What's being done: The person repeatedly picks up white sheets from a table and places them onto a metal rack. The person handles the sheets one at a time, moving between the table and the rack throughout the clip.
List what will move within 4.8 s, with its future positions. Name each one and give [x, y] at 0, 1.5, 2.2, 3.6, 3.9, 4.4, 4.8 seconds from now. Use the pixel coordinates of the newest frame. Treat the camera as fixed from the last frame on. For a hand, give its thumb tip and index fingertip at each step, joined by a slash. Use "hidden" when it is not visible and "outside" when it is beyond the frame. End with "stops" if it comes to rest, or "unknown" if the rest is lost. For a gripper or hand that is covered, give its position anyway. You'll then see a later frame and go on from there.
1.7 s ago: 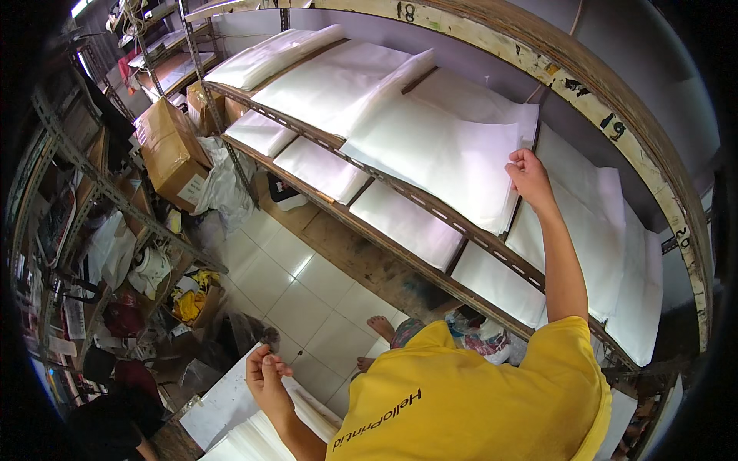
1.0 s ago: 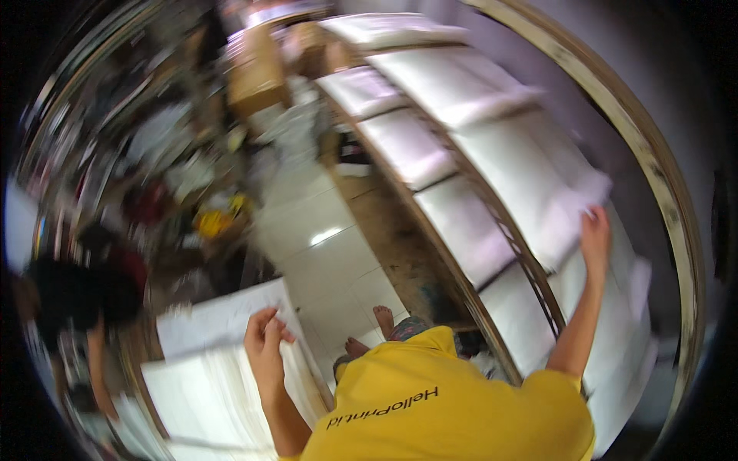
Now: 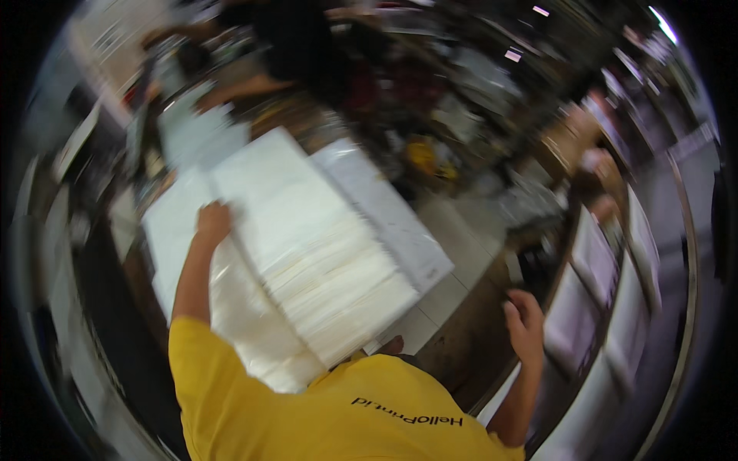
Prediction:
translucent white sheet: [208, 167] [646, 312] [612, 325] hidden hidden [633, 312] [633, 312]
translucent white sheet: hidden hidden hidden [219, 190] [211, 179] [422, 183] [514, 239]
left hand: [225, 216]/[224, 214] [461, 275]/[458, 271] [495, 271]/[492, 265] [240, 230]/[233, 213] [230, 220]/[229, 219] [443, 183]/[443, 177] [512, 220]/[513, 215]
right hand: [507, 306]/[510, 297] [646, 367]/[645, 368] [625, 388]/[626, 390] [528, 212]/[524, 209] [519, 221]/[516, 218] [455, 208]/[464, 203] [536, 237]/[536, 232]

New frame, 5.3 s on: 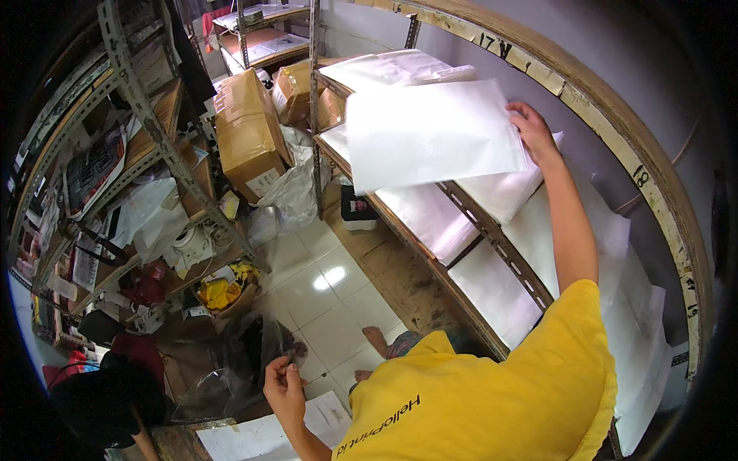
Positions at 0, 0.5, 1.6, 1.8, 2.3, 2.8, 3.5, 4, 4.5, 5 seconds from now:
translucent white sheet: [429, 135] [463, 153] hidden hidden hidden hidden hidden hidden hidden hidden
translucent white sheet: hidden hidden hidden hidden hidden outside outside outside [280, 363] [340, 323]
left hand: [291, 365]/[288, 361] [296, 356]/[292, 351] [282, 429]/[274, 425] outside outside outside [267, 427]/[258, 424] [286, 398]/[275, 399] [294, 435]/[281, 427] outside
right hand: [510, 118]/[506, 109] [523, 169]/[522, 165] [363, 191]/[358, 189] [301, 273]/[298, 272] [300, 328]/[300, 328] [322, 321]/[322, 320] [325, 438]/[306, 442] [326, 403]/[323, 404] [328, 299]/[324, 300] [351, 279]/[348, 280]

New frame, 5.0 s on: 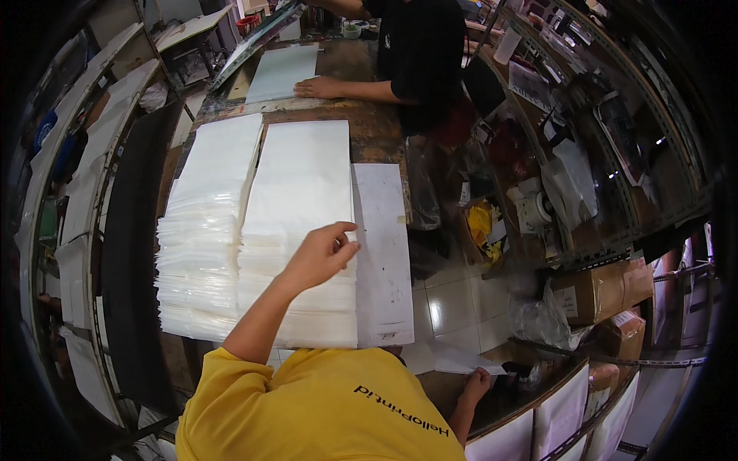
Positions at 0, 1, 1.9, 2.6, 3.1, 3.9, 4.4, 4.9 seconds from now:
translucent white sheet: [455, 360] [501, 336] [618, 426] [590, 431] [590, 432] hidden hidden hidden
translucent white sheet: hidden hidden hidden hidden hidden [298, 109] [283, 133] [354, 155]
left hand: [356, 246]/[355, 231] [380, 275]/[387, 257] [510, 340]/[514, 325] [530, 341]/[529, 327] [517, 338]/[520, 326] [363, 234]/[358, 221] [252, 178]/[254, 175] [349, 187]/[347, 187]
right hand: [476, 372]/[476, 369] [498, 330]/[507, 324] outside outside outside [593, 305]/[592, 303] [537, 312]/[533, 314] [490, 304]/[491, 293]

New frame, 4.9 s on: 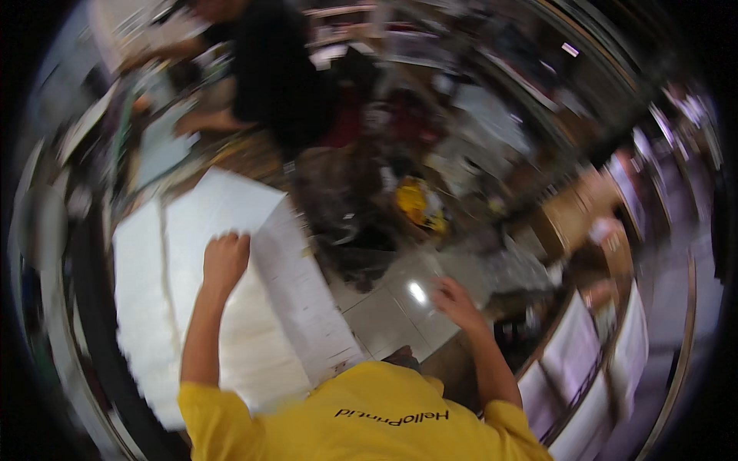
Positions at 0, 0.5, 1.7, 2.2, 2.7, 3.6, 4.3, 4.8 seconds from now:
translucent white sheet: [228, 217] [421, 282] [628, 336] stops
translucent white sheet: hidden hidden hidden hidden hidden [140, 197] [190, 215] [426, 262]
left hand: [243, 245]/[242, 246] [428, 316]/[431, 306] [471, 319]/[472, 309] [461, 326]/[462, 317] [455, 330]/[456, 319] [220, 302]/[211, 294] [198, 256]/[199, 255] [413, 311]/[414, 308]
right hand: [434, 295]/[432, 282] [433, 293]/[432, 295] [631, 373]/[630, 376] [627, 374]/[626, 377] [647, 344]/[645, 345] [412, 328]/[414, 331] [440, 351]/[440, 359] [436, 315]/[444, 288]

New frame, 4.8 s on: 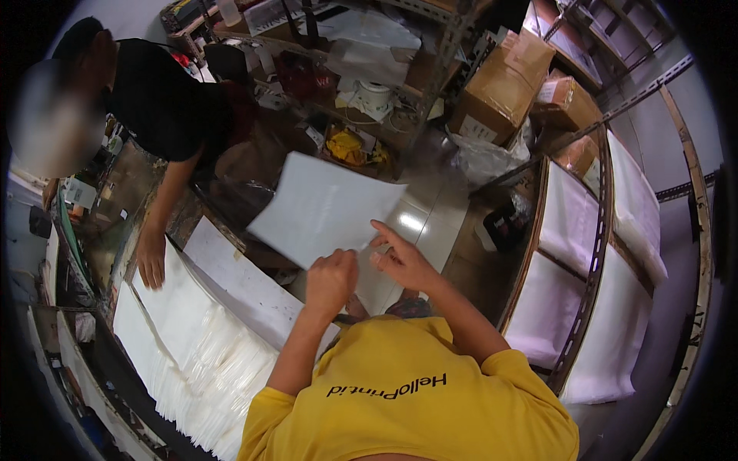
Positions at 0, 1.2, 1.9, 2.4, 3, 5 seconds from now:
translucent white sheet: [326, 213] [520, 176] [567, 236] [561, 241] [565, 213] [565, 213]
left hand: [351, 264]/[350, 260] [396, 303]/[392, 301] [380, 322]/[374, 323] [376, 325]/[370, 327] [380, 323]/[375, 323] [389, 304]/[382, 302]
right hand: [374, 258]/[374, 225] [537, 180]/[538, 178] [611, 284]/[611, 287] [606, 295]/[606, 297] [585, 265]/[586, 268] [452, 279]/[452, 279]

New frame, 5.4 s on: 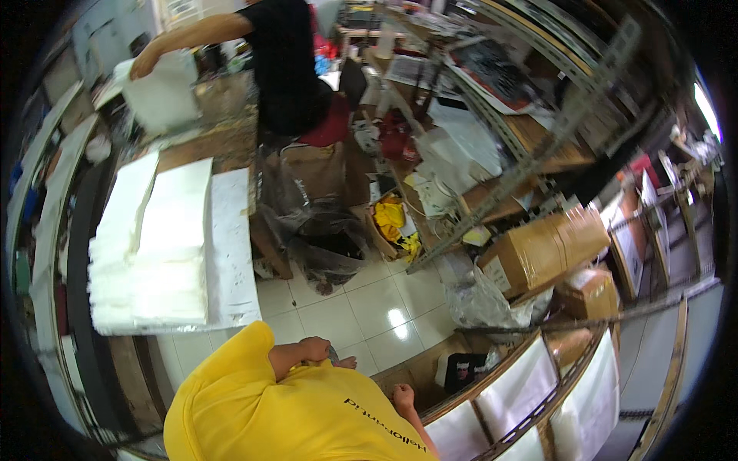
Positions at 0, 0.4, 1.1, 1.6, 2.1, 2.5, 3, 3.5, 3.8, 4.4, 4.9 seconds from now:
left hand: [327, 353]/[325, 350] [307, 350]/[305, 349] [256, 354]/[255, 350] [280, 348]/[281, 348] [262, 366]/[260, 365] [223, 362]/[228, 362] [163, 330]/[169, 328] [160, 322]/[171, 323] stops
right hand: [394, 384]/[393, 385] [388, 382]/[389, 384] [348, 368]/[351, 368] [361, 400]/[367, 398] [371, 346]/[370, 348] [300, 296]/[299, 295] [216, 220]/[225, 224] [205, 217]/[216, 222] [208, 215]/[218, 221] [210, 215]/[220, 221] [205, 214]/[214, 222]

